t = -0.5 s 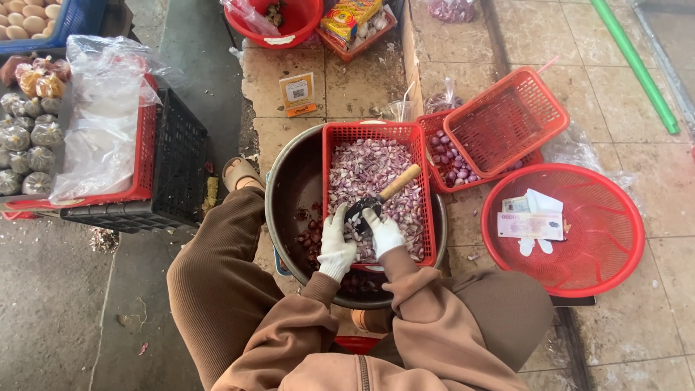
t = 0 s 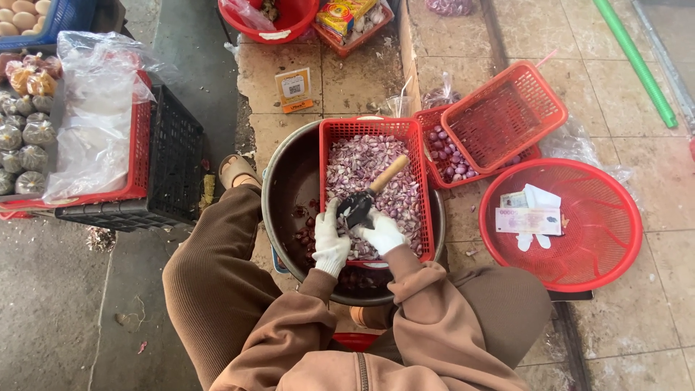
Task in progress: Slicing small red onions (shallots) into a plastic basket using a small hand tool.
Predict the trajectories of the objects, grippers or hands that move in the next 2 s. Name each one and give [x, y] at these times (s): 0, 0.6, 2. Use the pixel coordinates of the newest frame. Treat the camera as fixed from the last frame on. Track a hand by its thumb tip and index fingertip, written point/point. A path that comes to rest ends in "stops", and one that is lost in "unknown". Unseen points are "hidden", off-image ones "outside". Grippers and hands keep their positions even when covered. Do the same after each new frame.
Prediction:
left hand: [340, 222]/[334, 200] [343, 218]/[335, 196] [347, 237]/[347, 202]
right hand: [355, 229]/[361, 217] [398, 199]/[399, 196] [365, 201]/[371, 207]

